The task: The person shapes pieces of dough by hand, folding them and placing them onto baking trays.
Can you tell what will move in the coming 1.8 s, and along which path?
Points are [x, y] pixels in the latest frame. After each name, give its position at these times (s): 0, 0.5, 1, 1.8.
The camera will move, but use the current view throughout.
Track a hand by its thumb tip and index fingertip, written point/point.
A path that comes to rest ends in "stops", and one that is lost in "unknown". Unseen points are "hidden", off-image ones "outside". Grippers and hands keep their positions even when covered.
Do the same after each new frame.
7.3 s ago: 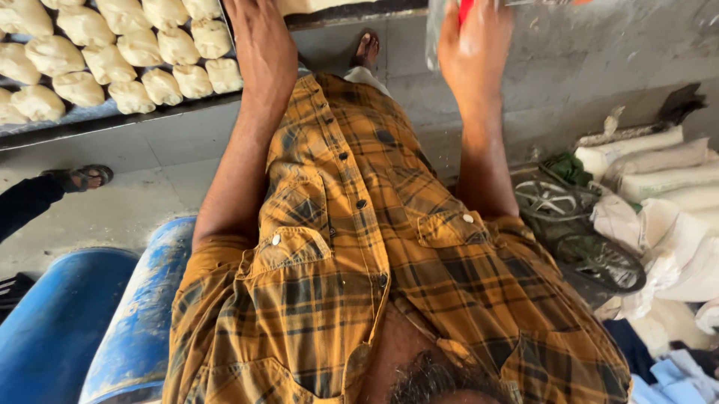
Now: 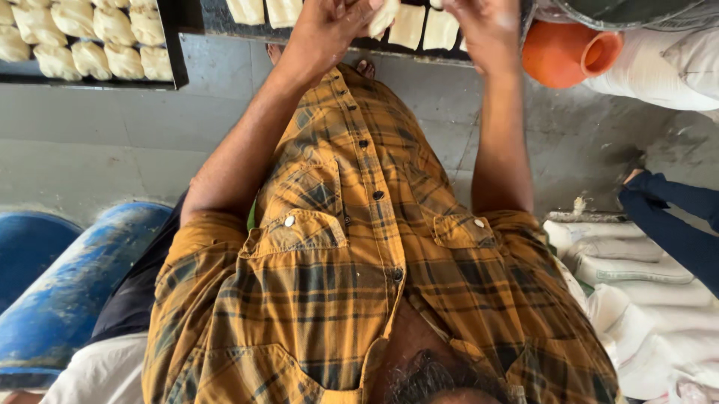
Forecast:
pale dough piece: [383, 16] [379, 26] [377, 29] outside
left hand: [372, 4]/[363, 18] [376, 13]/[375, 13] [373, 18]/[372, 10] outside
right hand: outside [409, 11]/[410, 9] unknown

